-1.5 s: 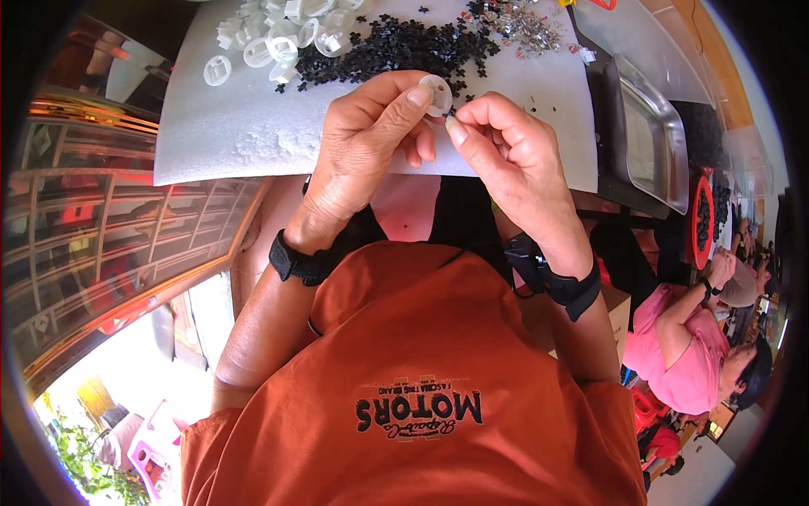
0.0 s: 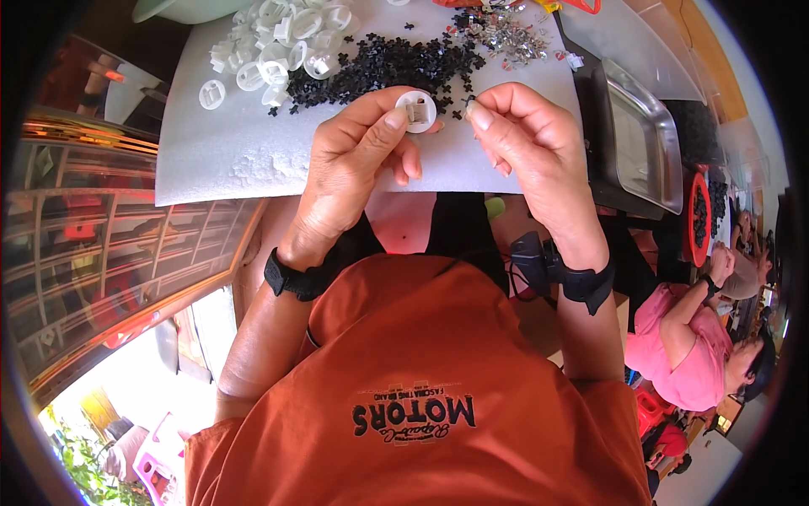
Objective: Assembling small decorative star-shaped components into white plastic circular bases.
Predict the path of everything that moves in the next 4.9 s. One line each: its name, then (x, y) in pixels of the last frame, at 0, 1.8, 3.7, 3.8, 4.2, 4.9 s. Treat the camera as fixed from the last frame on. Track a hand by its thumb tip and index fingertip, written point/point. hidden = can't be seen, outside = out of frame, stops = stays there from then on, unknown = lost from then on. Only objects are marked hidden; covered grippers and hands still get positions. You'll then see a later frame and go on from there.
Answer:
small black star piece: (469, 100) (470, 140) hidden hidden hidden hidden
right hand: (473, 114)/(472, 122) (496, 137)/(493, 135) (477, 139)/(486, 135) (477, 140)/(486, 135) (486, 152)/(494, 148) (484, 136)/(489, 137)

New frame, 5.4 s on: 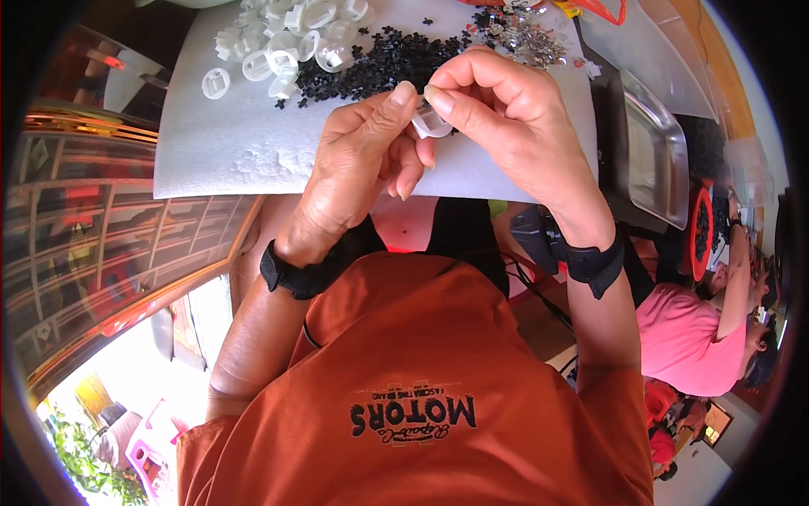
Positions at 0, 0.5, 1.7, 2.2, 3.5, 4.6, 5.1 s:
white plastic circular base: (431, 119) (430, 121) (433, 131) (441, 132) (439, 137) hidden hidden
small black star piece: hidden (419, 103) (425, 118) (435, 126) hidden hidden hidden
left hand: (400, 79)/(426, 131) (399, 79)/(428, 127) (409, 85)/(431, 141) (429, 113)/(446, 110) (436, 132)/(452, 135) (433, 132)/(449, 121) (444, 136)/(459, 125)
right hand: (437, 98)/(437, 101) (433, 96)/(437, 101) (436, 109)/(425, 110) (454, 127)/(465, 141) (452, 135)/(461, 142) (530, 51)/(524, 9) (370, 19)/outside

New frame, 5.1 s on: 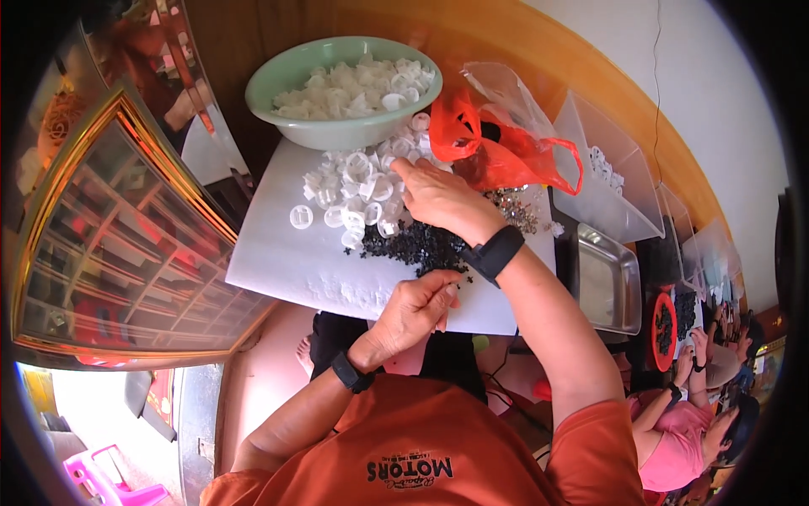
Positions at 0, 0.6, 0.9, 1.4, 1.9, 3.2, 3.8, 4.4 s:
white plastic circular base: hidden hidden hidden hidden hidden (483, 308) (471, 288) (478, 280)
handful of white plastic bases: hidden (424, 184) (449, 192) (494, 246) (473, 266) (460, 338) (451, 315) (455, 304)
left hand: (451, 289)/(461, 281) (449, 281)/(458, 276) (446, 275)/(454, 270) (455, 267)/(456, 246) (475, 235)/(496, 242) (477, 313)/(483, 298) (470, 289)/(478, 276) (468, 270)/(481, 267)
right hand: (411, 195)/(404, 171) (434, 189)/(430, 169) (460, 204)/(459, 183) (501, 255)/(503, 236) (484, 269)/(484, 250) (494, 301)/(487, 306) (515, 246)/(514, 242) (516, 232)/(515, 231)

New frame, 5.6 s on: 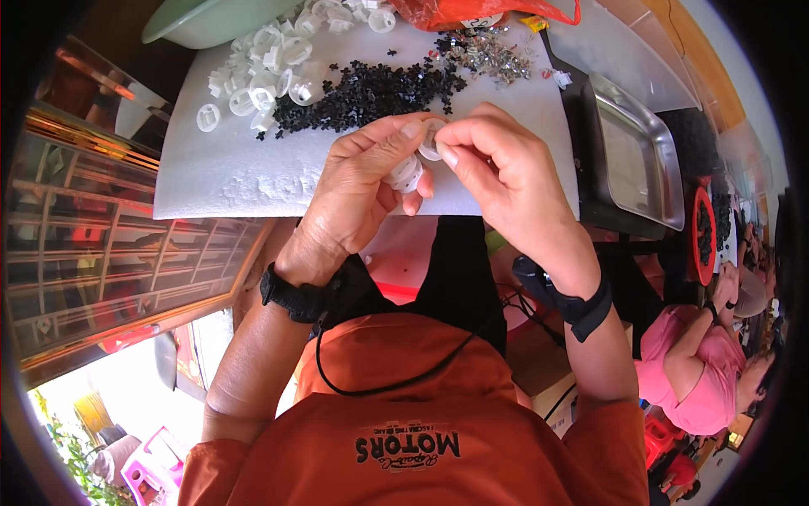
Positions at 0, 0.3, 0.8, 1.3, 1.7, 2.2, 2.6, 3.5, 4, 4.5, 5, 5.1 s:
white plastic circular base: (432, 139) (432, 139) (434, 140) (429, 147) (383, 138) (242, 137) (249, 144) (425, 155) (424, 144) (422, 154) (421, 148) (424, 154)
handful of white plastic bases: (403, 173) (401, 176) (411, 191) (387, 187) (366, 185) (242, 183) (250, 192) (393, 188) (397, 178) (396, 184) (395, 183) (400, 187)
small black star piece: hidden hidden hidden hidden hidden hidden (419, 146) (439, 123) (431, 128) (424, 133) (417, 137) (423, 143)
left hand: (412, 124)/(436, 123) (410, 127)/(435, 121) (421, 145)/(440, 130) (424, 163)/(432, 138) (364, 128)/(387, 120) (214, 143)/(243, 124) (214, 149)/(253, 129) (411, 118)/(423, 163) (412, 106)/(426, 154) (409, 114)/(426, 165) (410, 118)/(432, 146) (413, 124)/(435, 138)
right hand: (452, 153)/(450, 148) (457, 167)/(443, 143) (439, 160)/(442, 156) (437, 165)/(434, 164) (439, 140)/(439, 144) (450, 145)/(441, 135) (442, 148)/(428, 137) (451, 136)/(453, 142) (442, 132)/(445, 129) (432, 136)/(428, 140) (453, 129)/(450, 144) (441, 144)/(442, 162)

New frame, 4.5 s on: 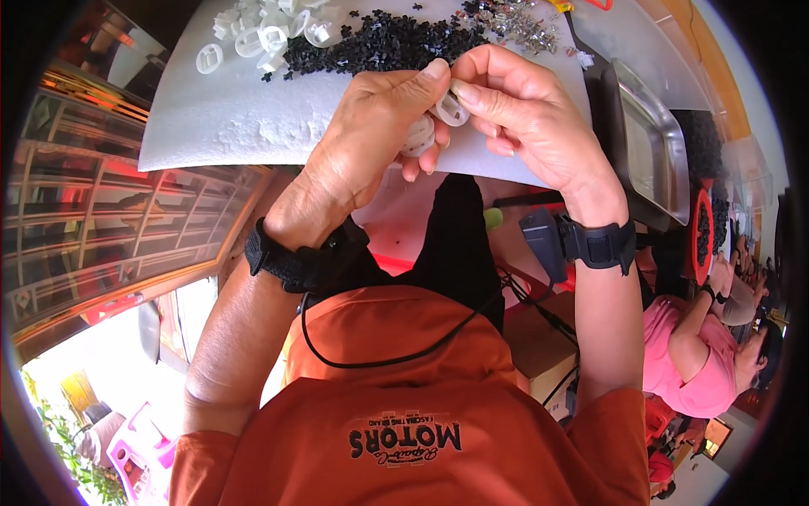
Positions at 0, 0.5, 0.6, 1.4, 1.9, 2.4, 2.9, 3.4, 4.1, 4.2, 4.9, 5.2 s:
white plastic circular base: (450, 106) (450, 99) (452, 107) (456, 119) (453, 125) (459, 124) (658, 28) hidden hidden hidden hidden hidden
handful of white plastic bases: (418, 135) (417, 134) (422, 140) (416, 147) (419, 153) (424, 152) (418, 149) (413, 123) (413, 136) (415, 136) (404, 124) (406, 129)
small black star piece: (454, 84) (446, 88) (452, 95) (454, 108) (448, 115) (458, 113) hidden hidden hidden hidden hidden hidden
left hand: (442, 62)/(451, 119) (444, 65)/(458, 101) (446, 71)/(461, 94) (449, 105)/(471, 114) (443, 121)/(468, 124) (459, 114)/(475, 115) (440, 86)/(457, 106) (396, 48)/(452, 80) (387, 37)/(465, 77) (396, 40)/(467, 77) (412, 71)/(439, 79) (417, 76)/(441, 82)
right hand: (463, 87)/(457, 92) (488, 82)/(479, 101) (474, 97)/(468, 119) (467, 106)/(469, 126) (470, 116)/(466, 129) (476, 114)/(475, 128) (670, 49)/(661, 44) (463, 112)/(462, 73) (450, 80)/(436, 90) (455, 78)/(444, 96) (537, 80)/(530, 66) (521, 53)/(512, 37)

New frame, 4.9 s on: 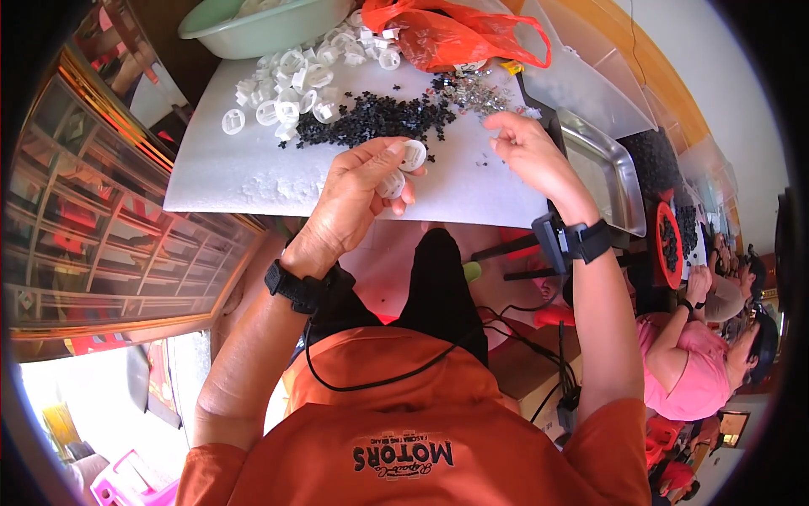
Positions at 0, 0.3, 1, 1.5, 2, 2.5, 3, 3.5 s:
white plastic circular base: (411, 156) (412, 159) (411, 158) (420, 167) (421, 166) (426, 151) (426, 181) (430, 170)
handful of white plastic bases: (391, 185) (392, 189) (389, 190) (391, 193) (389, 203) (401, 201) (398, 213) (401, 204)
small metal clip: hidden hidden hidden (441, 144) (442, 140) (436, 143) (433, 176) (436, 180)
left hand: (396, 144)/(416, 149) (399, 147)/(417, 151) (392, 145)/(418, 156) (409, 145)/(423, 156) (416, 155)/(423, 165) (428, 152)/(428, 156) (411, 150)/(431, 190) (422, 138)/(442, 172)
right hand: (494, 140)/(488, 129) (481, 118)/(474, 105) (465, 150)/(466, 153) (451, 151)/(449, 156) (451, 151)/(447, 151) (445, 153)/(442, 152) (452, 184)/(445, 179) (452, 187)/(451, 184)

